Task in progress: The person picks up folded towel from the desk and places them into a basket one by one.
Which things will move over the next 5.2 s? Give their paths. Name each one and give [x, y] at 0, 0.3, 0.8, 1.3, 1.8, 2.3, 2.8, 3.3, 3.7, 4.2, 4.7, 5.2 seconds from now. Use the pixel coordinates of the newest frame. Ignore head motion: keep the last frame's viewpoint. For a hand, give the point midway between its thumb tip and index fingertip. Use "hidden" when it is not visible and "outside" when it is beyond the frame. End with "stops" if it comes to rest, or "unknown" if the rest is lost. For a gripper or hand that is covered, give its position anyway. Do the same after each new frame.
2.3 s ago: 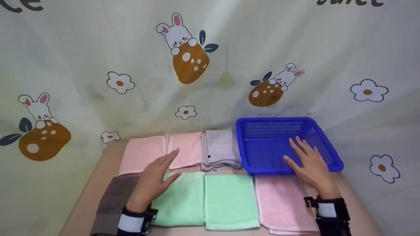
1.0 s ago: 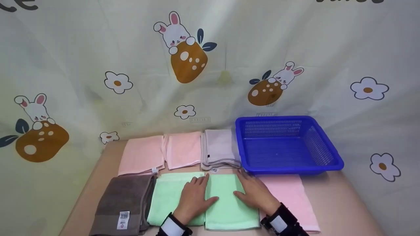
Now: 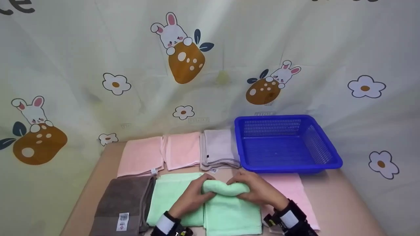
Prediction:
folded light green towel: [231, 205] [230, 191] [225, 185] [245, 159] [271, 134] [268, 147] [267, 150] stops
left hand: [214, 188] [207, 174] [203, 175] [225, 154] [251, 132] [250, 149] [248, 150] [248, 155] [251, 155] [255, 160] [252, 168] [190, 164]
right hand: [230, 193] [234, 178] [237, 170] [263, 142] [281, 127] [274, 145] [274, 150] [277, 155] [275, 144] [267, 152] [268, 168] [269, 170]

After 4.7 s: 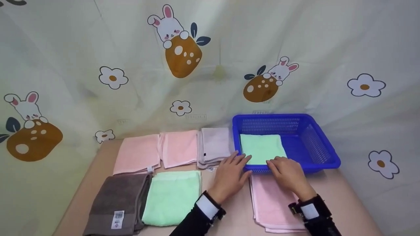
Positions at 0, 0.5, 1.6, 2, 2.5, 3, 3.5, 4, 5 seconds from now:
folded light green towel: [173, 198] [173, 198] [177, 197] [191, 200] [219, 199] stops
left hand: [248, 165] [185, 160] [164, 182] [181, 183] [202, 183] [201, 185] stops
right hand: [265, 166] [266, 168] [267, 168] [266, 168] [267, 169] [266, 168] [266, 168] [257, 168] [235, 195]

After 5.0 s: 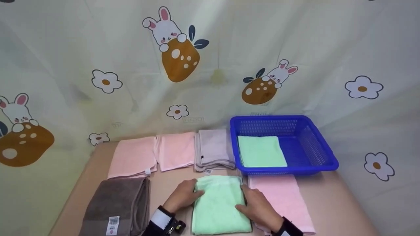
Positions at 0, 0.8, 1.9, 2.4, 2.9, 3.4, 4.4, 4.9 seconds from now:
folded light green towel: [220, 205] [218, 196] [240, 147] [260, 132] [264, 145] [264, 149] stops
left hand: [200, 192] [198, 179] [214, 130] [235, 119] [249, 141] [246, 149] [245, 160] [244, 160]
right hand: [234, 199] [234, 190] [257, 146] [274, 127] [275, 142] [273, 146] [272, 152] [272, 151]

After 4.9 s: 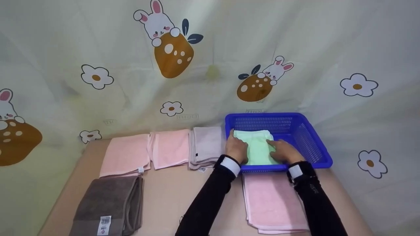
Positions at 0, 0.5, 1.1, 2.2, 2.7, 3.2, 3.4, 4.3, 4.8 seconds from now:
folded brown towel with white label: [108, 208] [108, 208] [108, 208] [108, 208] [108, 208] [119, 212] [133, 212] [207, 208] [215, 207]
left hand: [239, 158] [240, 157] [247, 146] [178, 156] [84, 197] [101, 205] [114, 201] [180, 197] [192, 197]
right hand: [267, 149] [267, 149] [269, 143] [265, 167] stops

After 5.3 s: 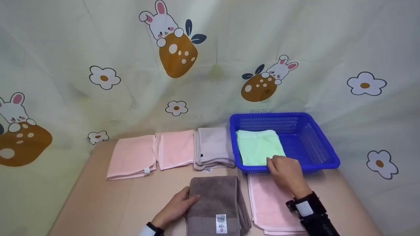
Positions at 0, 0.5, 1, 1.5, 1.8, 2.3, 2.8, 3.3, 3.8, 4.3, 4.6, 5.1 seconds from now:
folded brown towel with white label: [217, 206] [217, 206] [216, 206] [215, 205] [215, 206] [214, 204] [214, 201] [217, 182] [234, 148] [261, 128] [262, 136] [261, 143]
left hand: [196, 195] [196, 194] [196, 194] [197, 194] [198, 195] [198, 194] [195, 190] [196, 171] [212, 142] [241, 125] [248, 137] [246, 148]
right hand: [269, 166] [260, 163] [228, 190] [226, 192] [224, 193] [225, 190] [225, 185] [230, 166] [250, 134] [275, 114] [273, 122] [270, 135]

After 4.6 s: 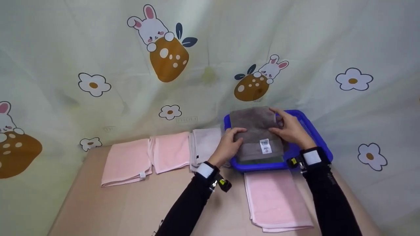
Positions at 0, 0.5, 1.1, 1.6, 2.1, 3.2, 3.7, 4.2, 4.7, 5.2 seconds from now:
folded brown towel with white label: [257, 135] [256, 142] stops
left hand: [243, 136] [242, 148] [245, 153] stops
right hand: [267, 120] [265, 134] [264, 141] [264, 143] [264, 143] [264, 143] [264, 143] [264, 142] [264, 142] [261, 138]

